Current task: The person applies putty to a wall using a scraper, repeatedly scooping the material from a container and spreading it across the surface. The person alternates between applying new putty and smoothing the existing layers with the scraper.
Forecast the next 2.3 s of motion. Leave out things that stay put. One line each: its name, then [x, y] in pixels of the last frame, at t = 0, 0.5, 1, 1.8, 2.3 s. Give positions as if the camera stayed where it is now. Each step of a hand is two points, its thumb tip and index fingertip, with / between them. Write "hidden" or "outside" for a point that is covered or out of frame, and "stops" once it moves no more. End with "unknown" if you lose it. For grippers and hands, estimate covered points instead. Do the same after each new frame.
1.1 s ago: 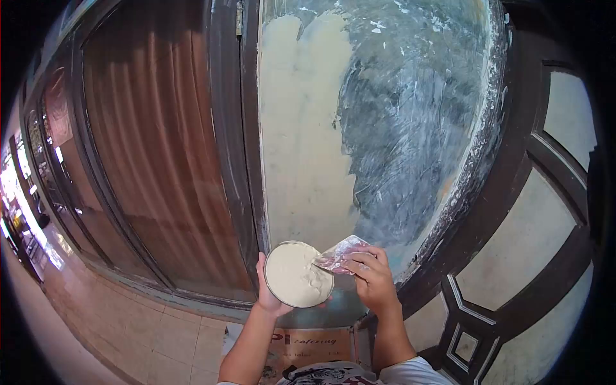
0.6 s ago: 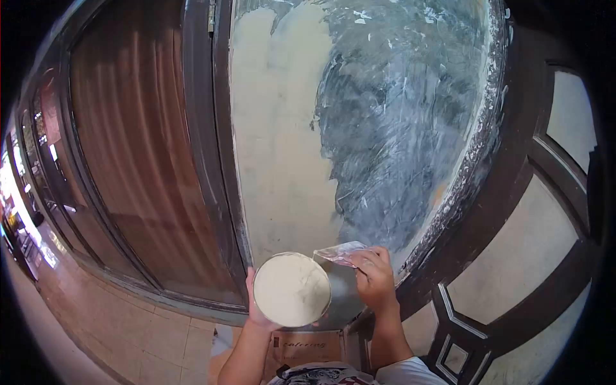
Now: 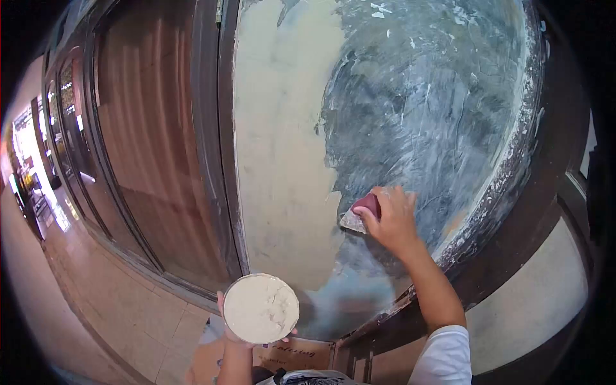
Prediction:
maroon putty scraper: [361, 214] [356, 214] [360, 216] [358, 225] [366, 199]
right hand: [358, 209]/[372, 194] [353, 211]/[367, 200] [357, 210]/[372, 201] [354, 225]/[366, 216] [365, 190]/[380, 184]

